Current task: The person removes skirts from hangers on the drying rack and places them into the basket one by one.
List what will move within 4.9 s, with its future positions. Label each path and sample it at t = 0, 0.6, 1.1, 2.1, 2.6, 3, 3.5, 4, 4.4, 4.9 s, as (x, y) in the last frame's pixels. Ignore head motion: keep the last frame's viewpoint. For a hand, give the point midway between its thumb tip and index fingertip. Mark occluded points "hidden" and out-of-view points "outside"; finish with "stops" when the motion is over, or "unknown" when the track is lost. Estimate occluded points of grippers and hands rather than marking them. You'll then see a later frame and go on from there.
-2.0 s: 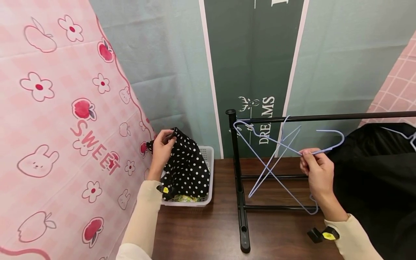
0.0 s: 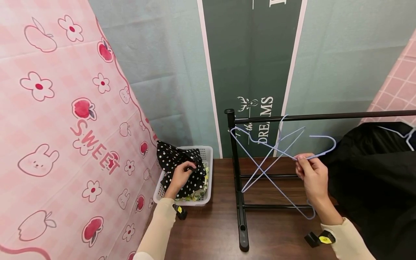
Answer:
black polka-dot skirt: (182, 168) (183, 168) (185, 168) (189, 173) stops
blue wire hanger: (281, 162) (281, 163) (289, 166) (336, 173) (350, 174) (353, 173) (352, 167) (351, 160) (347, 155) (341, 148)
left hand: (197, 171) (204, 186) (200, 177) (193, 161) (196, 168) (198, 176) (200, 179) stops
right hand: (304, 158) (304, 159) (311, 160) (362, 164) (379, 165) (378, 165) (377, 162) (372, 152) (365, 142) (353, 135)

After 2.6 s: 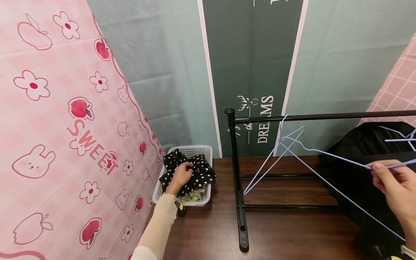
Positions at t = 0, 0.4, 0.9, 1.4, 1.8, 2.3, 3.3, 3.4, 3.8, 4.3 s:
blue wire hanger: (352, 175) (355, 174) (354, 168) (352, 161) (349, 155) (342, 149) (328, 151) (327, 151) (326, 153) (331, 153)
left hand: (195, 168) (197, 176) (199, 179) stops
right hand: (382, 167) (380, 166) (379, 163) (374, 153) (367, 142) (355, 136) (333, 138) (332, 137) (331, 139) (338, 140)

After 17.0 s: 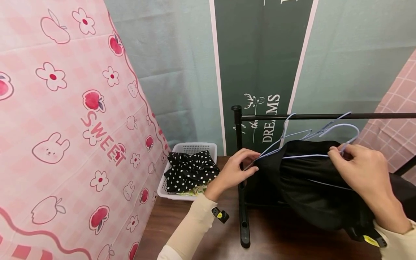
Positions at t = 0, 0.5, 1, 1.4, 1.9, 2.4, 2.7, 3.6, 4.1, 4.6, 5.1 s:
plain black skirt: (313, 186) (310, 184) (304, 184) (295, 185) (289, 187) (285, 188) (283, 188) (277, 189) (270, 185) (265, 184) (257, 180)
blue wire hanger: (332, 164) (325, 162) (318, 161) (309, 160) (302, 161) (301, 162) (302, 162) (298, 161) (296, 158) (293, 152) (293, 140)
left hand: (265, 164) (266, 164) (262, 159) (252, 155) (245, 152) (241, 152) (239, 151) (232, 148) (232, 147) (231, 146) (225, 143)
right hand: (345, 157) (338, 154) (326, 152) (315, 152) (306, 156) (308, 156) (311, 156) (320, 154) (317, 152) (313, 148) (321, 138)

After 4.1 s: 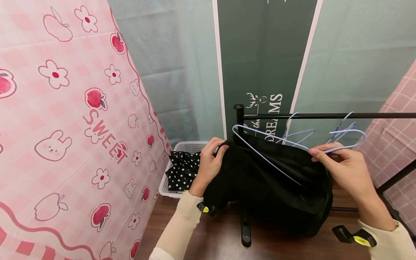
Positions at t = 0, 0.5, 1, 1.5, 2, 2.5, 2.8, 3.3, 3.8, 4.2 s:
plain black skirt: (272, 185) (267, 183) (258, 180) (251, 179) (244, 178) (240, 176) (234, 175) (229, 173) (219, 168) (213, 164)
blue wire hanger: (298, 157) (295, 152) (295, 140) (300, 129) (306, 121) (320, 112) (337, 108) (355, 105) (372, 106) (359, 113)
left hand: (233, 146) (233, 145) (227, 143) (219, 141) (211, 139) (206, 135) (202, 132) (196, 130) (185, 126) (177, 120)
right hand: (319, 152) (316, 148) (324, 138) (333, 134) (338, 130) (353, 126) (369, 124) (389, 123) (406, 125) (392, 130)

